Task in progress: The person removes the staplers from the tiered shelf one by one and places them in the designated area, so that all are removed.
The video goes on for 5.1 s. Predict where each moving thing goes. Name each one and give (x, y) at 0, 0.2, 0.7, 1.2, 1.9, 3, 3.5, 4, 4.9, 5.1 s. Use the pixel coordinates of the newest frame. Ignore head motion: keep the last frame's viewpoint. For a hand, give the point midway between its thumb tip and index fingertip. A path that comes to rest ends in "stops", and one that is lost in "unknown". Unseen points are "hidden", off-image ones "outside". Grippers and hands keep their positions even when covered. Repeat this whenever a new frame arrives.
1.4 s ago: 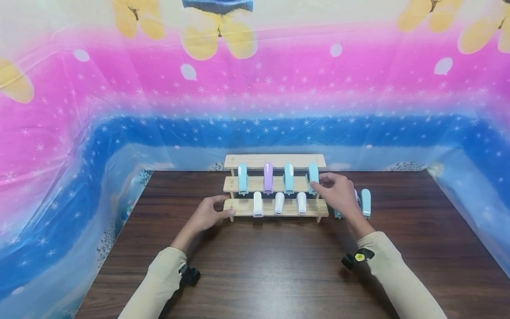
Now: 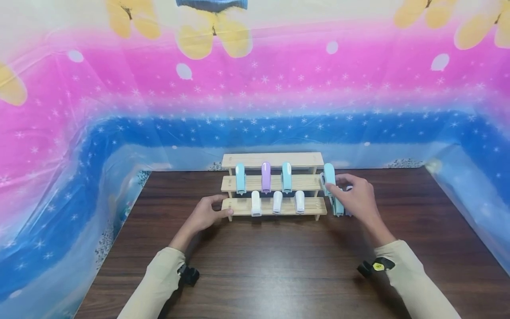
teal stapler: (329, 177) (334, 178) (347, 180) (361, 181) (376, 186) (378, 197) (376, 200) stops
right hand: (322, 180) (326, 180) (339, 181) (353, 183) (367, 186) (370, 196) (368, 199) (368, 200) (360, 183) (353, 181)

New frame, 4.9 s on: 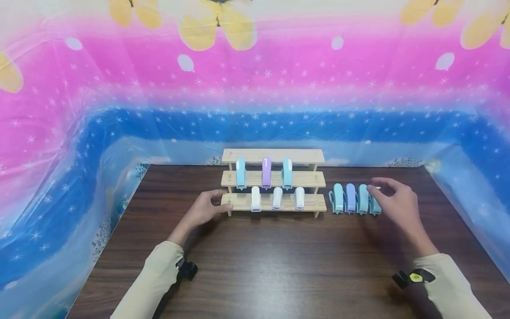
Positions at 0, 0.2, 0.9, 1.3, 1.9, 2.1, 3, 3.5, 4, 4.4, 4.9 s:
right hand: (361, 181) (353, 179) (331, 174) (308, 172) (297, 170) (293, 170) (283, 172) (281, 172) (281, 174) (281, 174) (286, 174)

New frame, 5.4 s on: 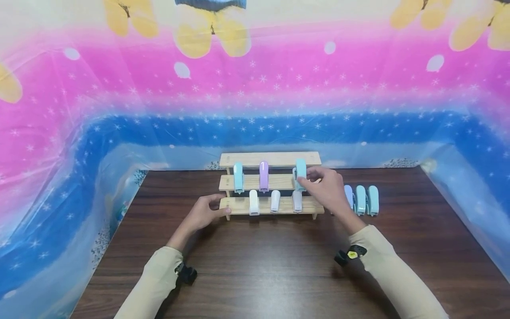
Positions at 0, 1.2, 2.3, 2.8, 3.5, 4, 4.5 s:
teal stapler: (300, 175) (326, 175) (364, 175) (383, 178) (393, 185) (391, 193) (386, 199)
right hand: (294, 175) (319, 175) (355, 173) (372, 177) (384, 183) (382, 191) (377, 197)

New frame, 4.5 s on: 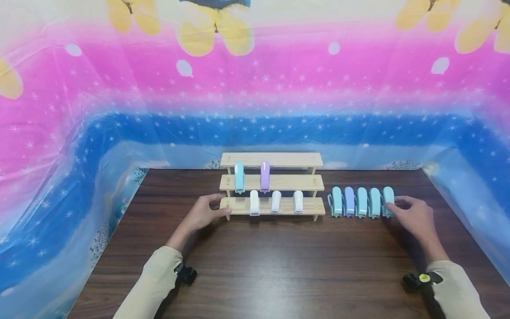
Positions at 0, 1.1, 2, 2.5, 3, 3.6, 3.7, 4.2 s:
right hand: (379, 199) (383, 190) (354, 183) (332, 180) (316, 177) (300, 173) (296, 173) (282, 173)

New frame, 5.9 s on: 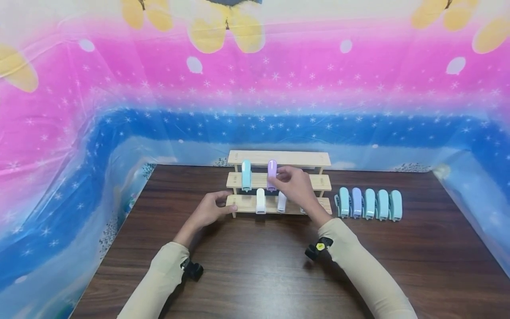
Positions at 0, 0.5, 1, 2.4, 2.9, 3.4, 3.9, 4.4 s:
pinkish purple stapler: (272, 175) (272, 175) (273, 177) (308, 175) (325, 174) (340, 176) (355, 177) (373, 179)
right hand: (266, 175) (267, 176) (268, 177) (301, 175) (317, 174) (332, 175) (347, 176) (364, 178)

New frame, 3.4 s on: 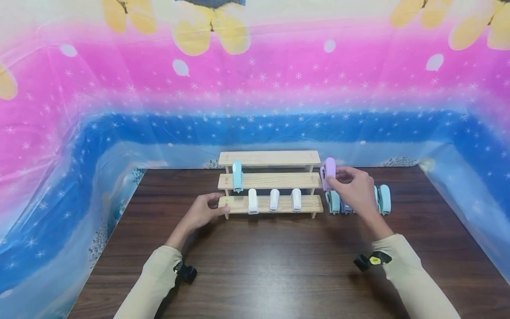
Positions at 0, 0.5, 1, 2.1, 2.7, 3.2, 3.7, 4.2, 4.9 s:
pinkish purple stapler: (329, 174) (344, 174) (361, 175) (394, 181) (403, 186) (400, 192) (397, 198) stops
right hand: (322, 173) (336, 173) (353, 174) (384, 179) (393, 184) (391, 190) (388, 195) (388, 195) (392, 186)

